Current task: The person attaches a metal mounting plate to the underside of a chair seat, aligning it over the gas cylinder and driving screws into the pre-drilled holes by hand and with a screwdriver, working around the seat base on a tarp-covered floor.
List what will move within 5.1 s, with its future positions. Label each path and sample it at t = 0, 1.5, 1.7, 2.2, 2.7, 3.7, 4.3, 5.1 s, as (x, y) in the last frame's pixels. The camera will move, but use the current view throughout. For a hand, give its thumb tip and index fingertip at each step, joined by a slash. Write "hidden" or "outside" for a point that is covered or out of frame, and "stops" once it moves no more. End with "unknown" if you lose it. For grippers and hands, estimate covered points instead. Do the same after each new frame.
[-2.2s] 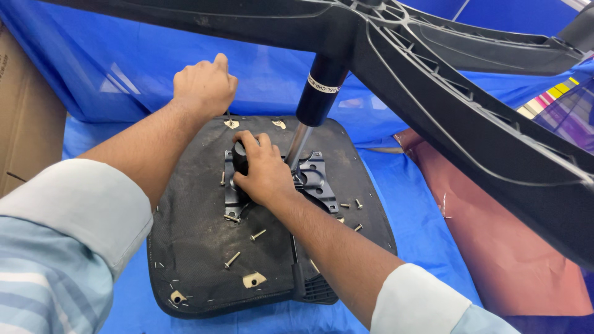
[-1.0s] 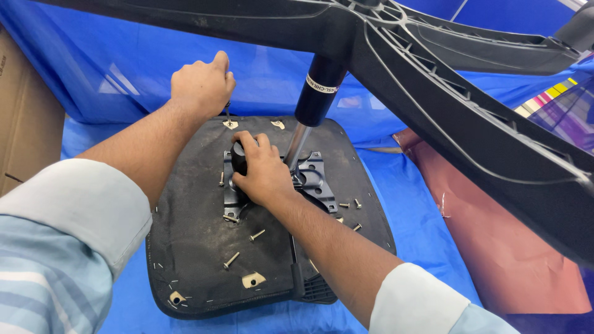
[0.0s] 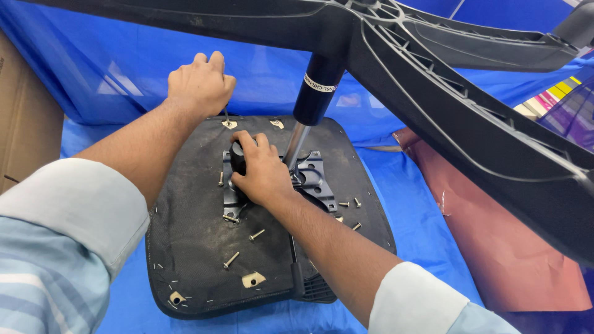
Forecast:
left hand: (229, 72)/(216, 67) (225, 77)/(213, 66) (227, 76)/(212, 76) (232, 74)/(217, 82) (228, 77)/(215, 78) (224, 72)/(209, 76) (224, 81)/(212, 77) (226, 81)/(213, 73)

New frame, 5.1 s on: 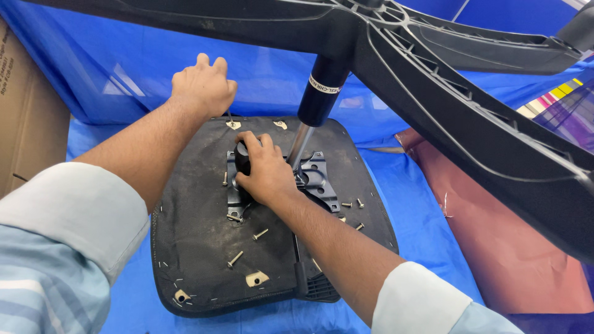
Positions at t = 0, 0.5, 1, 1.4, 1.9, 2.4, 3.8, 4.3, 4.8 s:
black-handled screwdriver: (229, 114) (231, 110) (231, 115) (233, 116) (230, 113) (206, 125) (204, 199) (194, 188) (194, 188)
left hand: (229, 81)/(217, 74) (231, 78)/(218, 76) (235, 78)/(222, 81) (236, 82)/(222, 80) (229, 87)/(221, 74) (202, 110)/(194, 111) (211, 154)/(205, 147) (231, 144)/(240, 126) (233, 126)/(238, 122)

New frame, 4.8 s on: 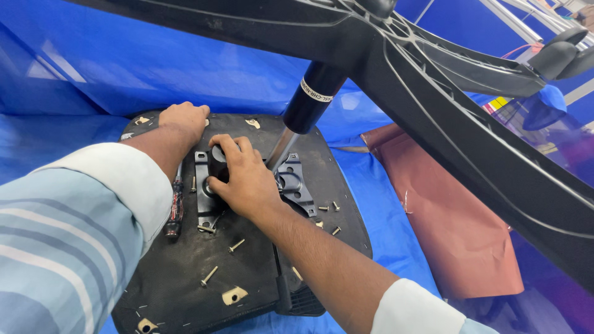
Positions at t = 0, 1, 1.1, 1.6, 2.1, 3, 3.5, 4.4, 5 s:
black-handled screwdriver: (175, 204) (175, 204) (175, 204) (175, 204) (175, 204) (183, 230) (168, 197) (259, 97) hidden
left hand: (198, 121)/(203, 116) (212, 118)/(201, 117) (218, 120)/(203, 115) (199, 172)/(186, 169) (204, 193)/(192, 189) (196, 251)/(165, 209) (160, 184)/(152, 168) (260, 88)/(245, 88) (269, 82)/(255, 78)
right hand: (210, 183)/(213, 143) (212, 184)/(213, 145) (212, 183)/(213, 146) (211, 184)/(212, 145) (211, 185)/(213, 145) (212, 184)/(214, 145) (212, 185)/(214, 145) (216, 183)/(224, 136) (216, 183)/(225, 142)

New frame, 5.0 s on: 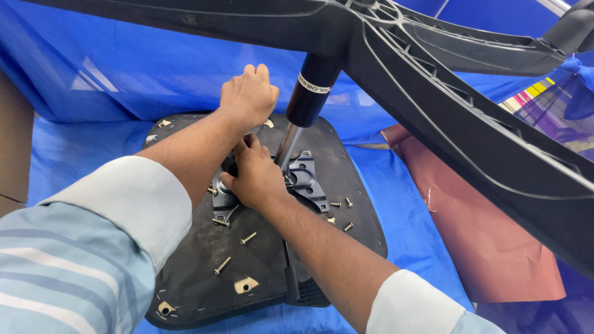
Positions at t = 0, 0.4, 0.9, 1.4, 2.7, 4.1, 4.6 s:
left hand: (274, 81)/(262, 78) (275, 84)/(266, 82) (282, 86)/(273, 84) (280, 87)/(270, 88) (272, 80)/(261, 73) (270, 76)/(259, 81) (272, 76)/(260, 82)
right hand: (224, 178)/(233, 139) (223, 179)/(235, 143) (221, 176)/(237, 152) (223, 177)/(237, 151) (221, 176)/(234, 153) stops

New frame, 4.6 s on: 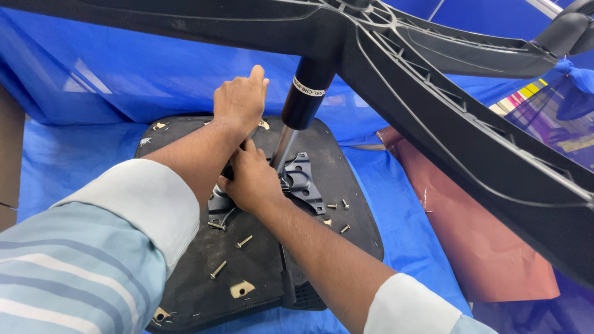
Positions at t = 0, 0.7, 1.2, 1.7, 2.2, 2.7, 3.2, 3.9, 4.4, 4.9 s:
left hand: (267, 79)/(255, 85) (267, 79)/(254, 84) (267, 79)/(255, 83) (274, 87)/(263, 86) (272, 90)/(261, 88) (268, 82)/(256, 78) (267, 86)/(258, 80) (269, 86)/(260, 81) (269, 92)/(259, 89) (257, 75)/(247, 83)

